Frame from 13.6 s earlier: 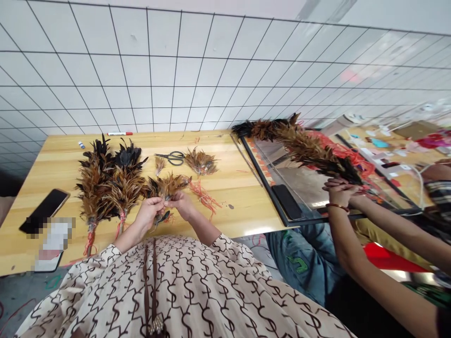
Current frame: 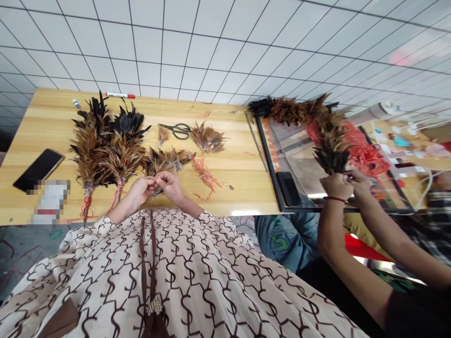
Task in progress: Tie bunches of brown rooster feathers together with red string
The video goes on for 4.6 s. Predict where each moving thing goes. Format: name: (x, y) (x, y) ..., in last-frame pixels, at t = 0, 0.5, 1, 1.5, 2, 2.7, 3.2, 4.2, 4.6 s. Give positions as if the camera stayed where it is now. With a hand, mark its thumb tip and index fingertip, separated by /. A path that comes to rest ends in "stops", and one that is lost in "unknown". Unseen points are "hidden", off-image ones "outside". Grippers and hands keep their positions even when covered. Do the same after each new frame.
small bunch of brown feathers: (156, 186) (160, 186) (158, 187) (160, 185) (161, 183) (161, 181) (161, 183) (161, 174) (161, 176)
left hand: (158, 183)/(155, 181) (159, 183)/(158, 181) (159, 183)/(158, 179) (162, 182)/(160, 181) (167, 180)/(158, 177) (162, 180)/(161, 173) (167, 179)/(161, 177) (160, 179)/(155, 177) (160, 178)/(155, 176)
right hand: (153, 179)/(158, 182) (155, 178)/(160, 181) (157, 187)/(157, 184) (157, 178)/(162, 180) (159, 177)/(164, 178) (158, 175)/(163, 178) (157, 175)/(164, 177) (165, 172)/(167, 171) (160, 179)/(162, 181)

